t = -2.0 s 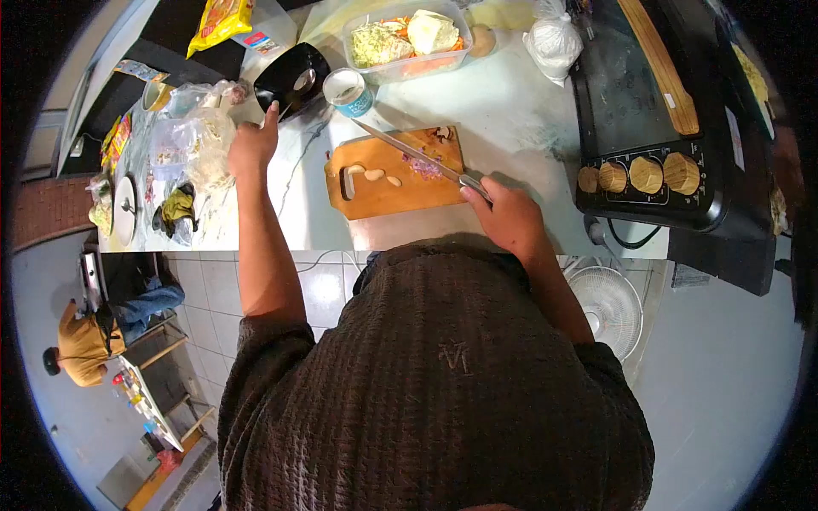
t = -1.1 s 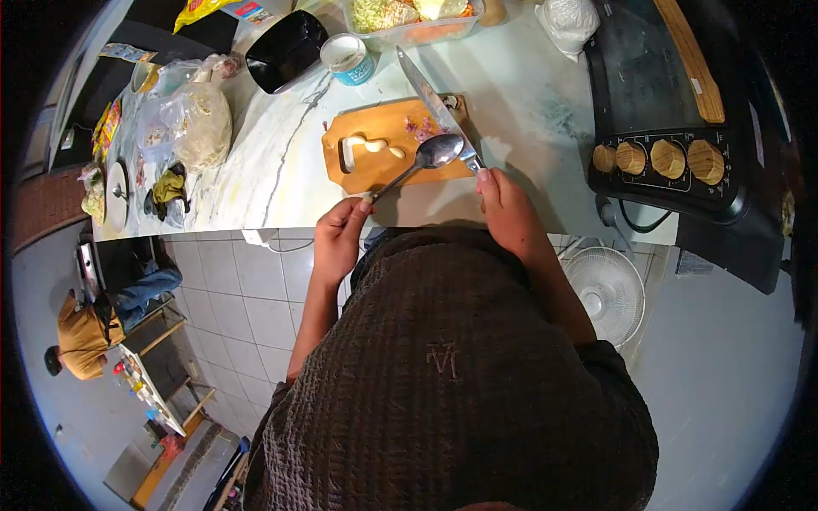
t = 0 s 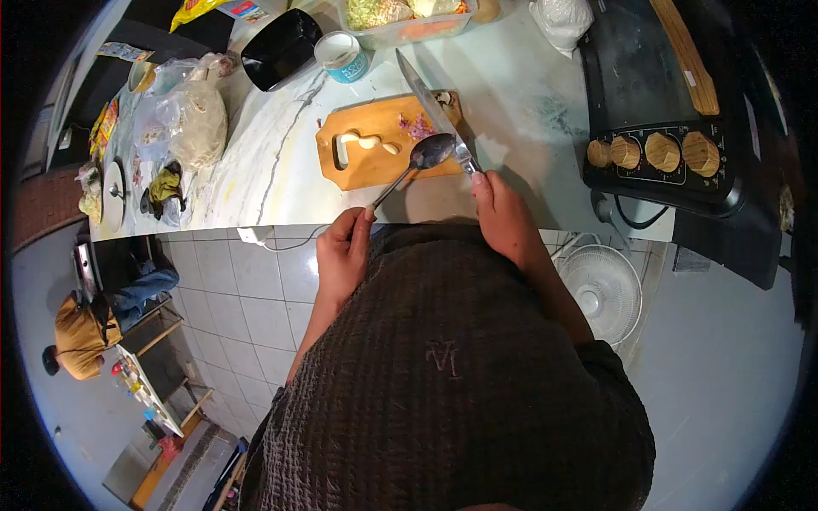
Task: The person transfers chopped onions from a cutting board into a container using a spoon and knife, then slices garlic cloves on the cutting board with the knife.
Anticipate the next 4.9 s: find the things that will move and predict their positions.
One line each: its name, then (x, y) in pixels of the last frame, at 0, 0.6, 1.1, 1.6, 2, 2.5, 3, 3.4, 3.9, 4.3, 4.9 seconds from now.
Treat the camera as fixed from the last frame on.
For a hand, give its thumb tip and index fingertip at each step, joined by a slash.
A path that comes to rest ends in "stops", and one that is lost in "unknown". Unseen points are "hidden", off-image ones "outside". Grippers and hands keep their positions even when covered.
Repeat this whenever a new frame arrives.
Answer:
steel kitchen knife: (438, 115) (450, 135) (445, 138) (423, 148) (421, 149) (437, 150) (474, 139) (477, 140) (470, 151) (454, 155) (457, 144)
metal spoon: (406, 174) (394, 141) (390, 108) (396, 125) (395, 132) (408, 141) (346, 111) (374, 135) (375, 149) (395, 151) (386, 157)
chopped red onion: (417, 128) (417, 128) (417, 128) (417, 128) (417, 128) (417, 128) (417, 128) (417, 128) (417, 128) (433, 132) (419, 138)
left hand: (367, 212)/(368, 217) (335, 181)/(330, 182) (338, 139)/(331, 143) (350, 159)/(343, 160) (352, 167)/(345, 168) (348, 174)/(342, 173) (306, 158)/(309, 167) (334, 171)/(332, 175) (339, 172)/(332, 190) (353, 169)/(348, 189) (334, 180)/(340, 197)
right hand: (477, 177)/(480, 190) (500, 172)/(509, 156) (502, 173)/(510, 160) (482, 178)/(489, 162) (480, 178)/(487, 160) (495, 179)/(502, 164) (515, 182)/(519, 175) (517, 196)/(520, 193) (496, 212)/(502, 210) (469, 219)/(476, 220) (480, 217)/(483, 217)

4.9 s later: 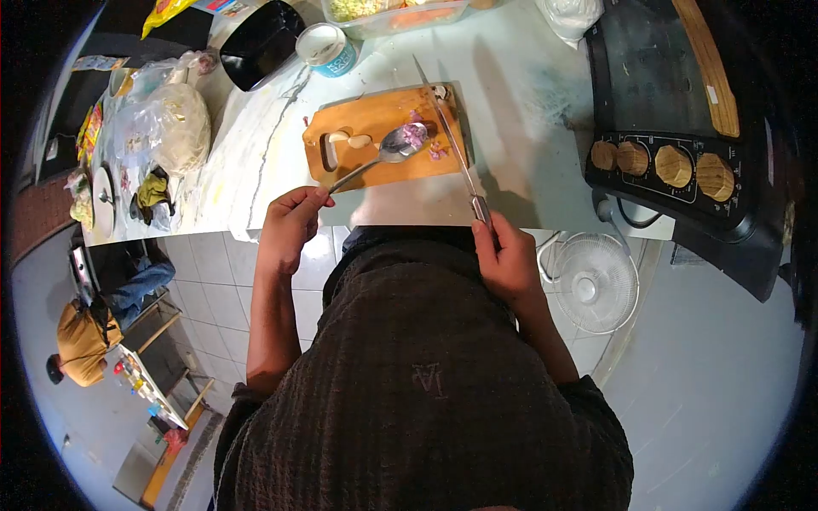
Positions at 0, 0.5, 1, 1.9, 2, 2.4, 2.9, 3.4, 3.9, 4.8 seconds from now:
steel kitchen knife: (454, 146) (466, 124) (477, 114) (481, 124) (477, 127) (469, 144) (469, 160) (461, 168) (459, 167) (467, 169)
metal spoon: (377, 161) (263, 69) (297, 49) (269, 56) (264, 58) (364, 116) (375, 138) (368, 150) (355, 142) (381, 187)
chopped red onion: (413, 134) (308, 39) (425, 137) stops
left hand: (322, 189)/(330, 205) (216, 101)/(221, 121) (273, 64)/(268, 75) (228, 78)/(217, 91) (219, 87)/(211, 100) (327, 152)/(318, 161) (337, 177)/(332, 180) (325, 185)/(318, 185) (316, 174)/(311, 177) (334, 200)/(332, 217)
right hand: (477, 225)/(480, 222) (486, 206)/(490, 212) (497, 192)/(500, 203) (500, 194)/(501, 196) (501, 196)/(502, 201) (494, 213)/(495, 210) (490, 227)/(491, 225) (476, 238)/(481, 240) (473, 243)/(477, 245) (492, 234)/(497, 233)

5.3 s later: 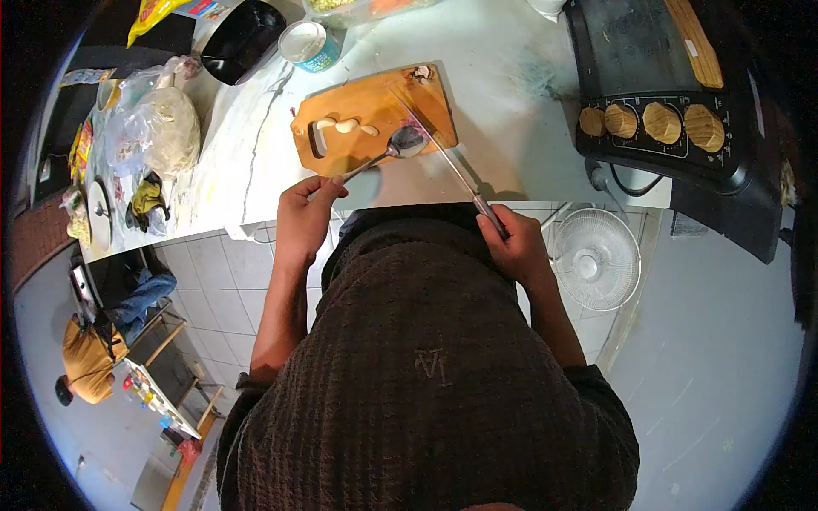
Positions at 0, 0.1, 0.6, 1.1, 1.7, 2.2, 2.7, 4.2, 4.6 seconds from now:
steel kitchen knife: (447, 158) (448, 156) (449, 141) (438, 148) (447, 128) (457, 119) (453, 110) (444, 122) (437, 125)
metal spoon: (382, 157) (382, 158) (358, 157) (370, 148) (330, 126) (262, 53) (268, 34) (367, 131) (357, 121)
chopped red onion: (414, 130) (416, 128) (404, 125) (407, 122) (371, 95) (295, 42) hidden hidden hidden
left hand: (337, 181)/(342, 199) (335, 183)/(340, 201) (320, 181)/(319, 200) (325, 173)/(327, 188) (278, 166)/(289, 182) (222, 80)/(217, 94) (241, 64)/(234, 75) (326, 161)/(322, 170) (308, 151)/(309, 162)
right hand: (483, 218)/(486, 215) (484, 216)/(489, 215) (481, 210)/(486, 212) (473, 213)/(477, 213) (487, 204)/(487, 203) (493, 186)/(495, 188) (491, 177)/(493, 173) (483, 187)/(485, 196) (480, 191)/(477, 201)

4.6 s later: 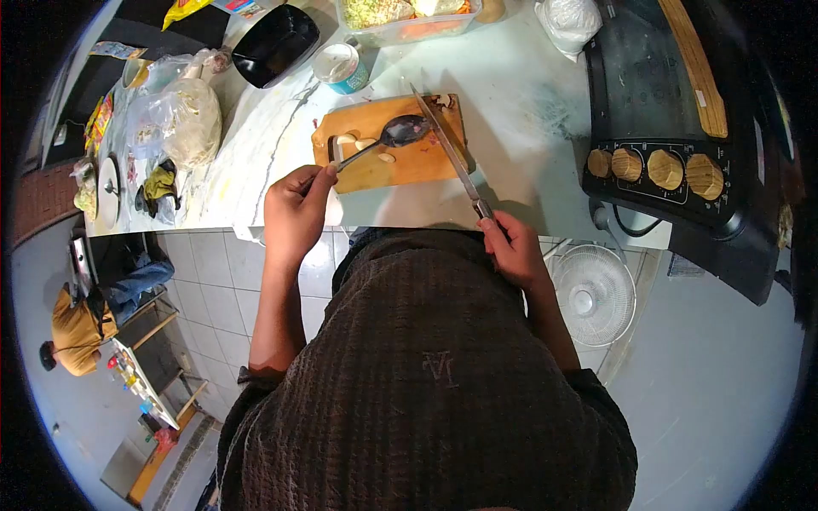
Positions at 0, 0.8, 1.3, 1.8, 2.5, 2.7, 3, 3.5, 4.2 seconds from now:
steel kitchen knife: (452, 155) (453, 155) (452, 149) (462, 146) (466, 147) (467, 148) (463, 156) (465, 161) (462, 169)
metal spoon: (378, 143) (374, 145) (384, 157) (369, 123) (357, 132) (352, 130) (390, 153) (377, 170) (401, 171)
left hand: (329, 166)/(328, 177) (328, 170)/(326, 181) (338, 181)/(336, 191) (335, 158)/(329, 164) (322, 168)/(317, 173) (316, 167)/(312, 170) (350, 182)/(344, 188) (332, 187)/(329, 197) (356, 185)/(353, 200)

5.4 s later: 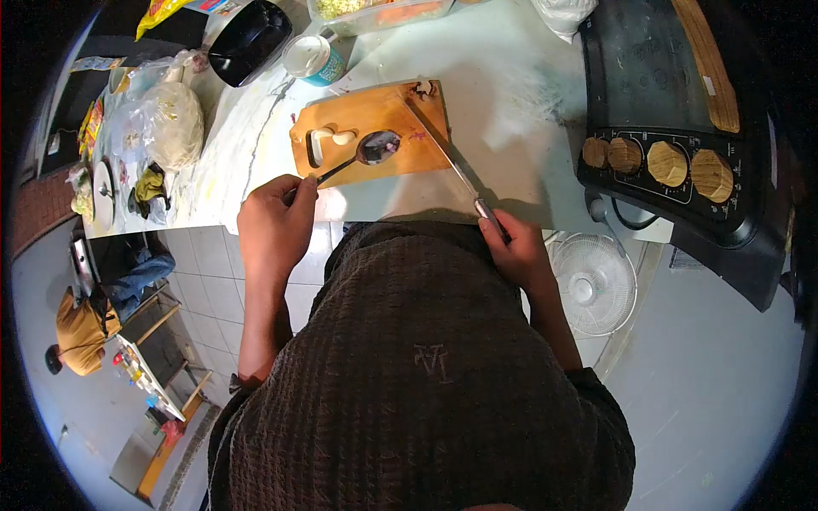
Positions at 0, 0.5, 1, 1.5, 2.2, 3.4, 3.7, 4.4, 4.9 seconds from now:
steel kitchen knife: (450, 158) (440, 156) (454, 167) (438, 116) (372, 122) (374, 117) (382, 118) (376, 114) (381, 119)
metal spoon: (354, 160) (371, 159) (366, 162) (251, 78) (241, 73) (229, 80) stops
left hand: (308, 180)/(302, 194) (324, 177)/(322, 193) (314, 185)/(322, 200) (212, 117)/(211, 126) (219, 101)/(212, 123) (203, 113)/(200, 136) stops
right hand: (485, 222)/(487, 222) (477, 222)/(478, 219) (486, 223)/(486, 215) (482, 195)/(483, 193) (425, 150)/(412, 166) (431, 143)/(413, 162) stops

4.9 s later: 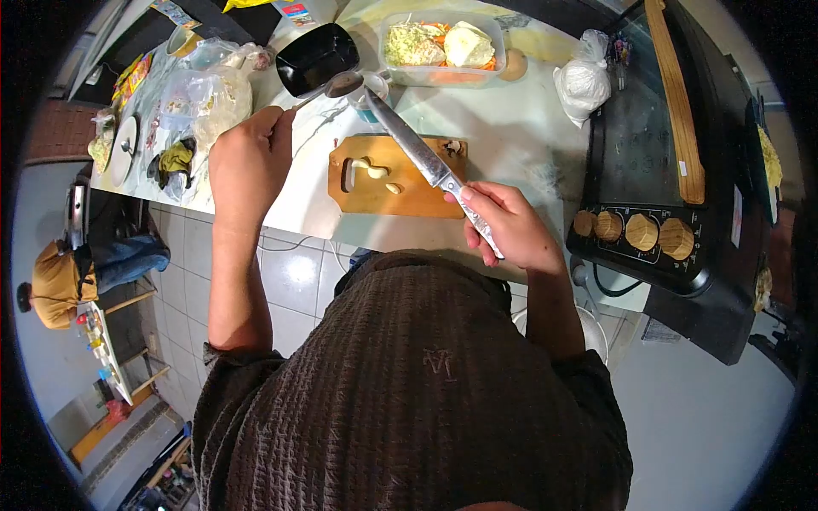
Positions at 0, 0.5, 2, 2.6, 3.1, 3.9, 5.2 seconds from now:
steel kitchen knife: (428, 164) (427, 164) (413, 110) (453, 117) (485, 179) (500, 209) (490, 203)
metal spoon: (322, 92) (323, 91) (304, 89) (352, 131) (390, 167) (411, 175) (368, 131)
left hand: (292, 113)/(278, 129) (292, 113)/(280, 128) (261, 124)/(253, 128) unknown
right hand: (466, 190)/(446, 203) (465, 190)/(445, 202) (448, 159)/(452, 132) (483, 176)/(490, 153) (496, 240)/(502, 232) (523, 269)/(516, 266) (530, 257)/(523, 243)

